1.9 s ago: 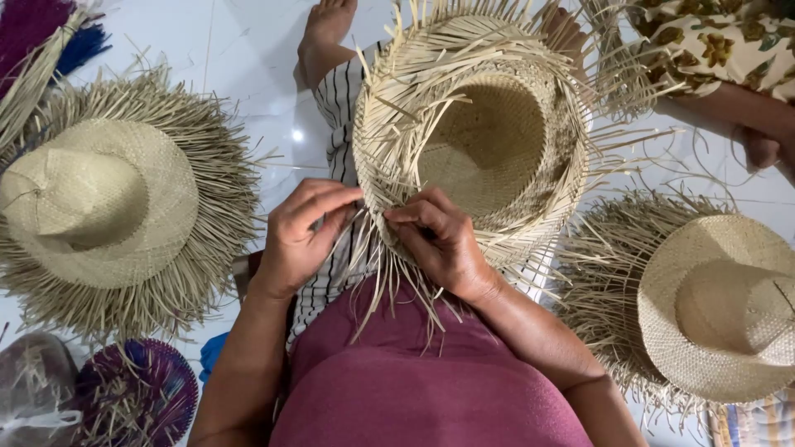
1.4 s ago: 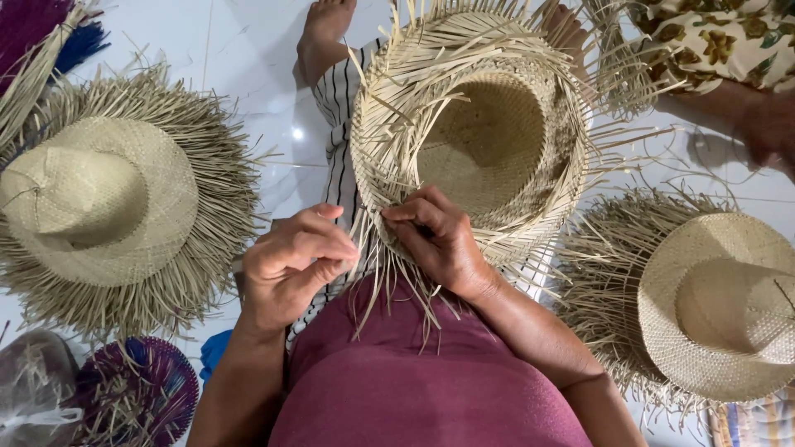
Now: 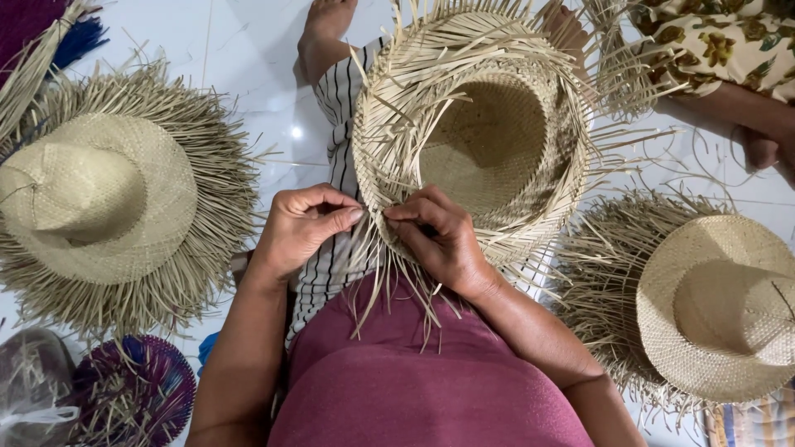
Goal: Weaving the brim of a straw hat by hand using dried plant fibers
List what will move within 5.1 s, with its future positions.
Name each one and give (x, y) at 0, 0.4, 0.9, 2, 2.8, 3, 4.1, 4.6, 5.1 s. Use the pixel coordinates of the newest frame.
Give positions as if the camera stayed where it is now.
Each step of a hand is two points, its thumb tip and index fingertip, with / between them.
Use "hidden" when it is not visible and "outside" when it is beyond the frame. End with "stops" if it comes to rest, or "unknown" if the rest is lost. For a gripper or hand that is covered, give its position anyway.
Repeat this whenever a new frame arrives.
left hand: (363, 214)/(359, 207) (362, 216)/(360, 207) (364, 213)/(359, 203) (364, 212)/(358, 203) (345, 208)/(341, 190) (338, 216)/(342, 242) (357, 237)/(375, 214) (372, 213)/(369, 204) (368, 216)/(369, 209)
right hand: (393, 223)/(388, 215) (390, 224)/(387, 216) (392, 224)/(387, 216) (391, 223)/(387, 215) (400, 226)/(381, 211) (411, 234)/(380, 213) (432, 255)/(416, 237) (415, 236)/(398, 226) (410, 237)/(392, 225)

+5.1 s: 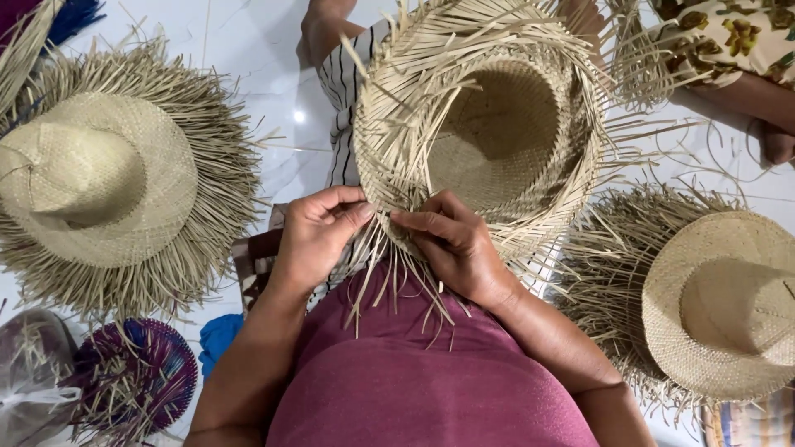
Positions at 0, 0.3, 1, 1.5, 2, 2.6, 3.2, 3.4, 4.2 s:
left hand: (372, 209)/(372, 201) (366, 216)/(372, 198) (358, 209)/(369, 198) (360, 236)/(360, 232) (361, 213)/(359, 210) (324, 192)/(342, 203) (354, 253)/(357, 245) (364, 232)/(361, 225) (364, 208)/(362, 202)
right hand: (414, 231)/(396, 218) (409, 232)/(395, 222) (398, 218)/(391, 212) stops

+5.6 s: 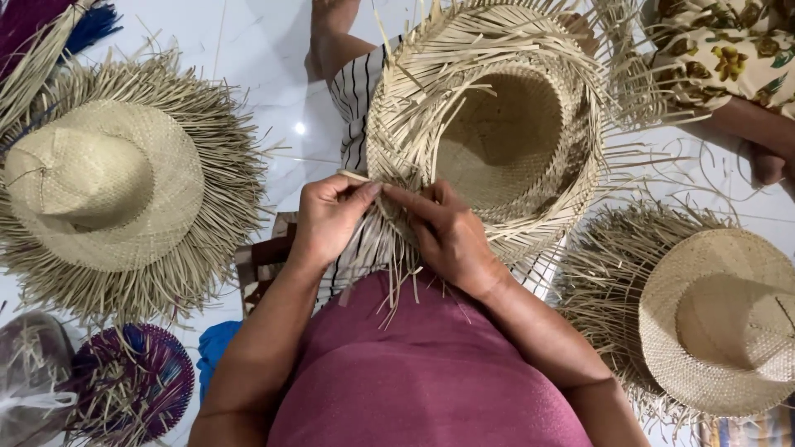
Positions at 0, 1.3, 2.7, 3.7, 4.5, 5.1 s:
left hand: (384, 186)/(384, 186) (373, 189)/(376, 179) (357, 180)/(368, 162) (370, 173)/(368, 169) (384, 171)/(364, 160) (375, 175)/(370, 182)
right hand: (415, 216)/(387, 190) (419, 219)/(404, 207) (406, 197)/(396, 188) (400, 194)/(394, 185) (397, 200)/(388, 185) (393, 198)/(384, 186)

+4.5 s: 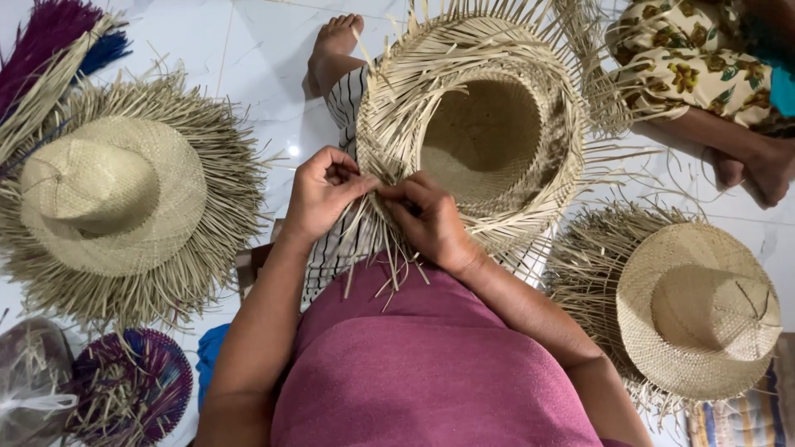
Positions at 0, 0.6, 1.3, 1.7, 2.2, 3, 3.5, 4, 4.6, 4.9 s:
left hand: (375, 180)/(356, 171) (367, 185)/(363, 192) (366, 183)/(364, 187) (360, 191)/(363, 190) (386, 203)/(379, 186) (376, 200)/(359, 192) (349, 152)/(354, 185) (374, 184)/(363, 178) (346, 109)/(343, 128) (248, 153)/(262, 170)
right hand: (388, 207)/(379, 192) (384, 205)/(376, 194) (421, 227)/(392, 201) (456, 212)/(443, 188) (453, 194)/(450, 169) (470, 189)/(469, 165) (466, 191)/(464, 166) stops

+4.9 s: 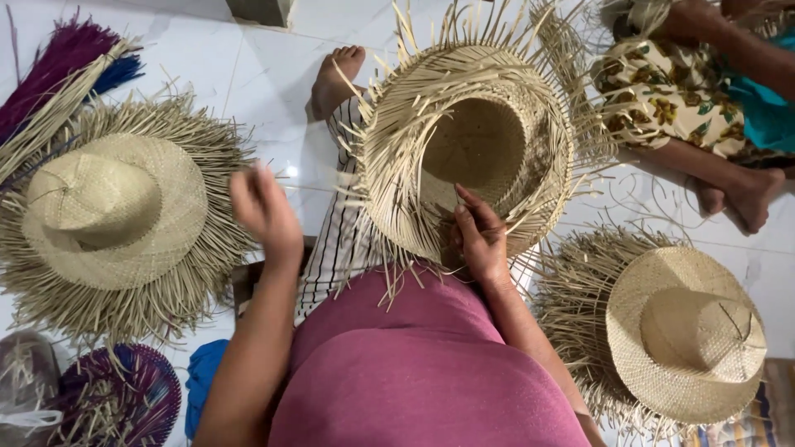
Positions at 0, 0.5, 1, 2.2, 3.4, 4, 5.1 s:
left hand: (259, 165)/(271, 182) (404, 216)/(399, 203) (394, 187)/(387, 169) (394, 100)/(422, 85) (386, 222)/(349, 180) (379, 195)/(348, 181) (390, 138)/(347, 135)
right hand: (464, 208)/(462, 189) (439, 219)/(437, 208) (440, 219)/(435, 210) (442, 219)/(439, 208) (443, 220)/(439, 212) (445, 218)/(442, 208) (443, 221)/(446, 209)

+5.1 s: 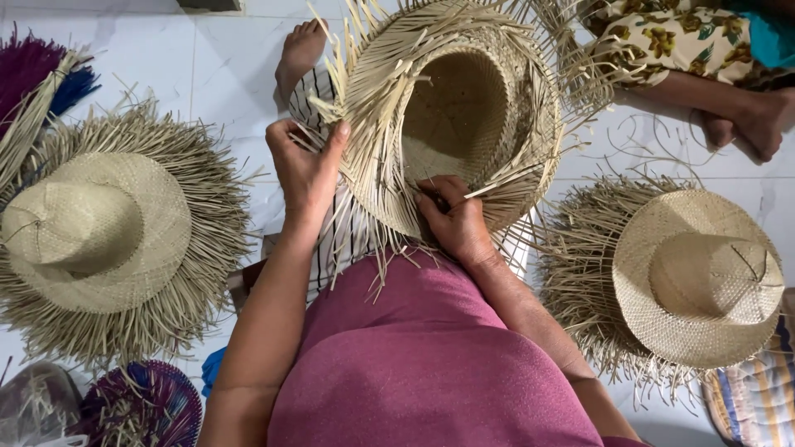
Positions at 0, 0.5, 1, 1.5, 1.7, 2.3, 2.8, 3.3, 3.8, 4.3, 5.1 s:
left hand: (346, 120)/(300, 122) (350, 95)/(308, 96) (331, 65)/(305, 78) (342, 210)/(318, 177) (360, 197)/(351, 182) (345, 197)/(344, 187) (347, 194)/(345, 188) (355, 204)/(350, 190) (346, 215)/(344, 202) (345, 225)/(343, 199) (339, 211)/(345, 205)
right hand: (419, 201)/(419, 187) (419, 202)/(419, 186) (422, 204)/(423, 187) (425, 211)/(414, 193) (410, 226)/(397, 209) (398, 217)/(384, 200) (394, 210)/(377, 200) (396, 218)/(375, 207) (395, 225)/(374, 217) (388, 221)/(371, 212) (374, 218)/(365, 210)

